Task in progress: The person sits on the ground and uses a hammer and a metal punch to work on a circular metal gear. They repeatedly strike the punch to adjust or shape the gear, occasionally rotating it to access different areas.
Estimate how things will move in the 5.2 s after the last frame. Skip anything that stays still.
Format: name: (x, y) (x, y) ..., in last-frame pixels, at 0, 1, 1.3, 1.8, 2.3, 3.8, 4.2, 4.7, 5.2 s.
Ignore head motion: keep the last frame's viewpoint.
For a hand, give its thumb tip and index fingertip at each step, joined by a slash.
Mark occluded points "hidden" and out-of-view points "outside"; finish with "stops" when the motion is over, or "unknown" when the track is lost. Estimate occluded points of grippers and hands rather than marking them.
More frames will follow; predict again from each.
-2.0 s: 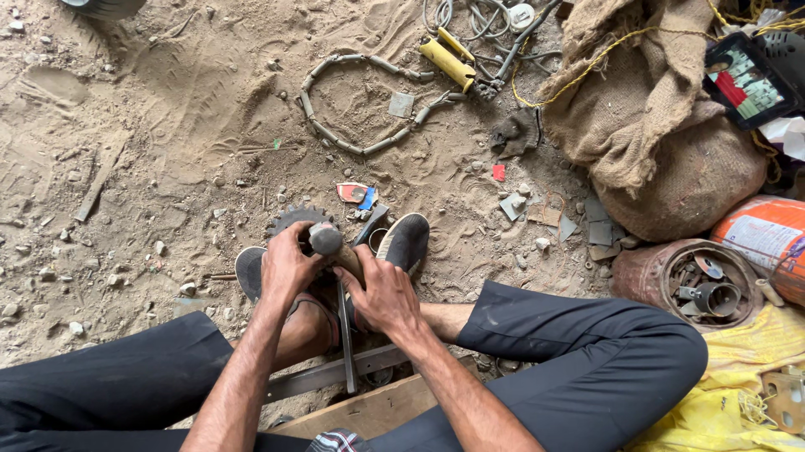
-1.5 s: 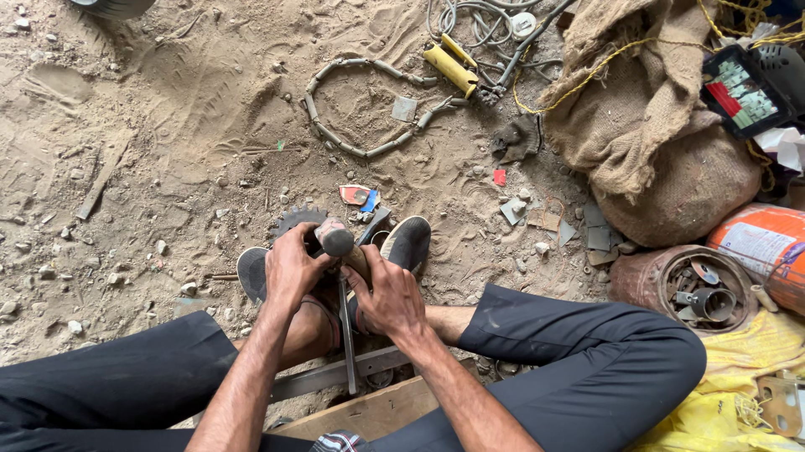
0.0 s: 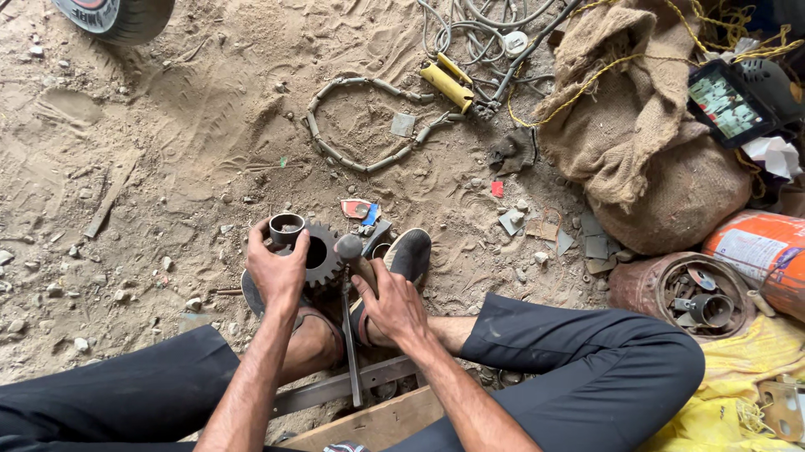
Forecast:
short metal pipe ring: (287, 229) (307, 219) (310, 219) (313, 221) (323, 220) (318, 229) (302, 235) (321, 250) (321, 253)
left hand: (305, 234)/(271, 222) (325, 230)/(290, 211) (326, 231)/(294, 211) (329, 233)/(299, 210) (336, 236)/(306, 206) (300, 223)/(341, 213) (275, 228)/(328, 213) (336, 260)/(315, 231) (342, 268)/(321, 235)

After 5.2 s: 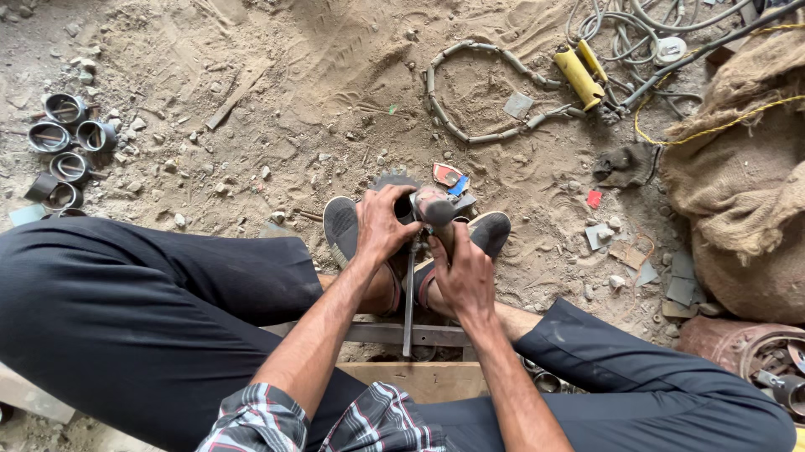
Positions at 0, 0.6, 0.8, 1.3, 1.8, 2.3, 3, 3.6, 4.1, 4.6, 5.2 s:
wooden-handled hammer: (439, 218) (448, 212) (457, 216) (434, 211) (462, 204) (470, 213) (478, 206) (483, 209) (460, 213) (454, 216) (465, 216)
short metal pipe ring: (406, 207) (411, 209) (413, 207) (407, 209) (413, 212) (410, 209) (404, 197) (435, 175) (405, 201) (410, 204) (412, 204)
left hand: (420, 228)/(412, 190) (422, 227)/(414, 190) (417, 227)/(412, 189) (419, 227)/(413, 191) (421, 231)/(410, 195) (423, 229)/(407, 195) (421, 215)/(404, 185) (445, 199)/(427, 161) (419, 222)/(404, 188) (420, 231)/(413, 191) (423, 230)/(414, 191)
right hand: (432, 237)/(448, 232) (440, 230)/(450, 224) (443, 233)/(455, 221) (437, 229)/(448, 228) (452, 227)/(458, 221) (458, 237)/(468, 218) (464, 232)/(463, 221) (475, 228)/(470, 231) (453, 232)/(457, 237) (444, 238)/(454, 220) (451, 239)/(458, 227)

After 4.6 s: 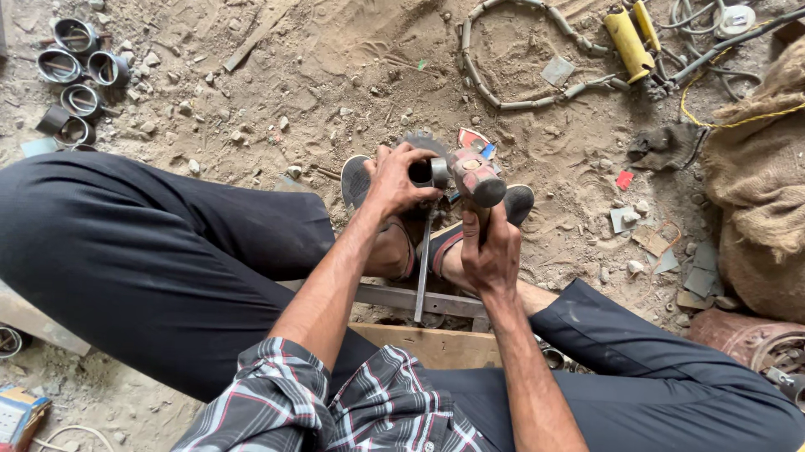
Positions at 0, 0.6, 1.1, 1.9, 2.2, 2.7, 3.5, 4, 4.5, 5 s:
wooden-handled hammer: (479, 186) (487, 191) (473, 189) (497, 180) (463, 195) (477, 192) (518, 216) (512, 236) (500, 229) (486, 234)
short metal pipe ring: (429, 173) (431, 173) (431, 176) (424, 144) (460, 98) (487, 106) (426, 148) (422, 140) (420, 145) (423, 149)
left hand: (437, 202)/(433, 159) (440, 201)/(434, 159) (434, 200)/(434, 160) (431, 167)/(422, 123) (476, 134)/(454, 75) (494, 133)/(472, 76) (446, 172)/(418, 129) (447, 155)/(415, 117) (439, 168)/(410, 130) (439, 173)/(413, 138)
right hand: (467, 208)/(478, 191) (474, 210)/(481, 199) (462, 206)/(473, 198) (481, 200)/(476, 203) (451, 215)/(462, 225) (450, 211)/(462, 217) (498, 223)/(509, 226) (503, 229)/(500, 234) (484, 229)/(494, 244) (482, 204)/(500, 190)

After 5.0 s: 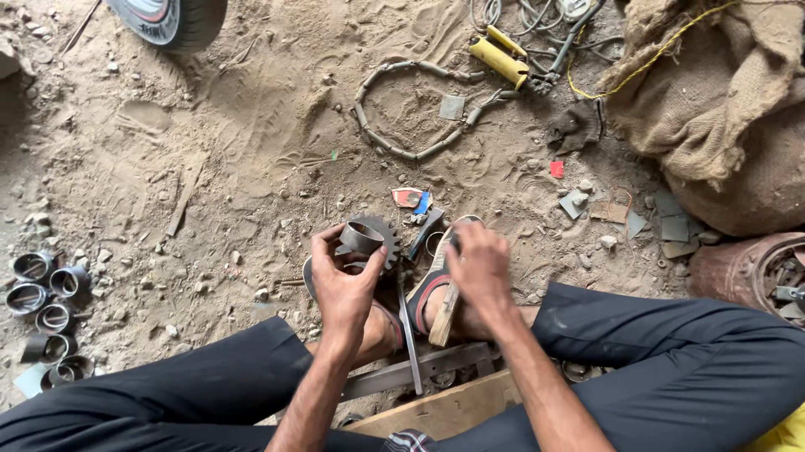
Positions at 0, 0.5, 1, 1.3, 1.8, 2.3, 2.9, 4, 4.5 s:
short metal pipe ring: (361, 237) (357, 239) (352, 236) (353, 234) (381, 244) (367, 246) (377, 252) stops
flat steel chisel: (424, 234) (430, 227) (421, 225) (405, 226) (422, 235) (414, 241) (423, 259) (396, 271) (398, 272)
left hand: (384, 252)/(348, 231) (378, 250)/(342, 229) (376, 244)/(337, 224) (377, 242)/(337, 225) (399, 253)/(370, 233) (388, 264)/(361, 232) (389, 267)/(371, 233) (380, 280)/(370, 238) (378, 279)/(373, 238)
right hand: (444, 247)/(454, 226) (418, 255)/(414, 253) (418, 222)/(419, 212) (408, 229)/(405, 219) (403, 232)/(404, 221) (429, 242)/(420, 227) (444, 256)/(429, 256) (406, 290)/(397, 262) (406, 289)/(400, 265)

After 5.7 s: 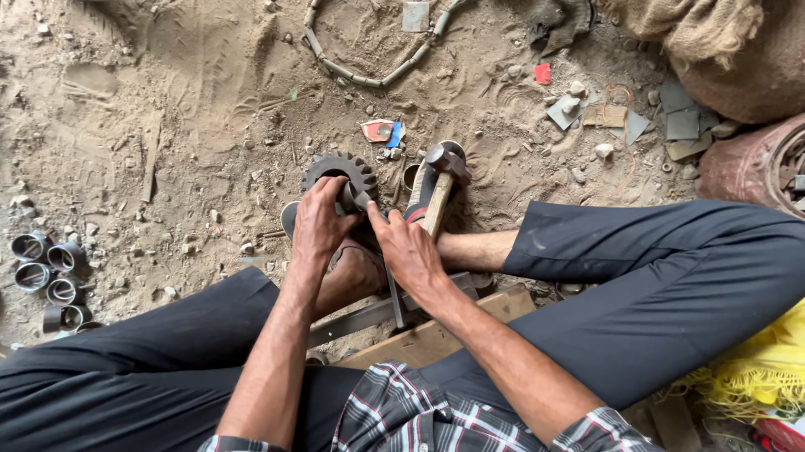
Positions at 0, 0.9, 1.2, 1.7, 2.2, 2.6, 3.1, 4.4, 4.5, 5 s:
short metal pipe ring: (347, 198) (348, 198) (346, 200) (348, 204) (344, 201) (348, 204) (350, 189) (299, 173) (293, 165) (278, 162)
flat steel chisel: (369, 208) (367, 211) (368, 208) (370, 212) (365, 209) (379, 197) (376, 194) (348, 217) (342, 215) (338, 210)
left hand: (360, 217)/(346, 180) (352, 217)/(348, 180) (358, 216)/(344, 189) (356, 225)/(338, 191) (355, 219)/(340, 187) (363, 219)/(340, 190) (365, 206)/(349, 175) (325, 186)/(281, 154) (319, 180)/(272, 154) (308, 179)/(254, 145)
right hand: (397, 232)/(377, 201) (396, 235)/(375, 202) (396, 234)/(377, 200) (398, 226)/(376, 202) (397, 229)/(373, 201) (396, 213)/(377, 188) (411, 220)/(376, 186) (372, 228)/(351, 214) (366, 229)/(343, 209) (355, 240)/(344, 232)

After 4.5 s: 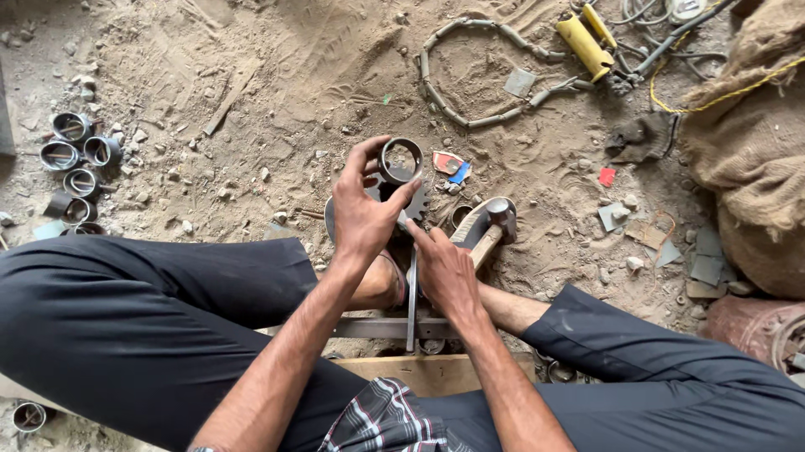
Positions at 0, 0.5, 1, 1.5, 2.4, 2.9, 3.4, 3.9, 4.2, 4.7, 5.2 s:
short metal pipe ring: (400, 161) (392, 153) (343, 142) (343, 143) (347, 146) (350, 151) (377, 170) (369, 171) (376, 177) (380, 178) (382, 180)
flat steel chisel: (406, 222) (403, 216) (400, 210) (389, 220) (384, 223) (388, 222) (408, 231) (409, 230) (407, 229) stops
left hand: (417, 185)/(386, 143) (410, 180)/(379, 128) (367, 155)/(335, 128) (365, 152)/(335, 131) (366, 156)/(338, 134) (372, 161)/(345, 141) (400, 173)/(372, 153) (344, 154)/(371, 170) (346, 158)/(381, 182) (352, 156)/(384, 181) (356, 157)/(385, 179)
right hand: (423, 245)/(408, 218) (405, 250)/(396, 238) (420, 243)/(410, 211) (416, 252)/(400, 218) (415, 255)/(394, 224) (411, 254)/(397, 223) (416, 254)/(414, 222) (411, 249)/(415, 220) (412, 254)/(414, 217) stops

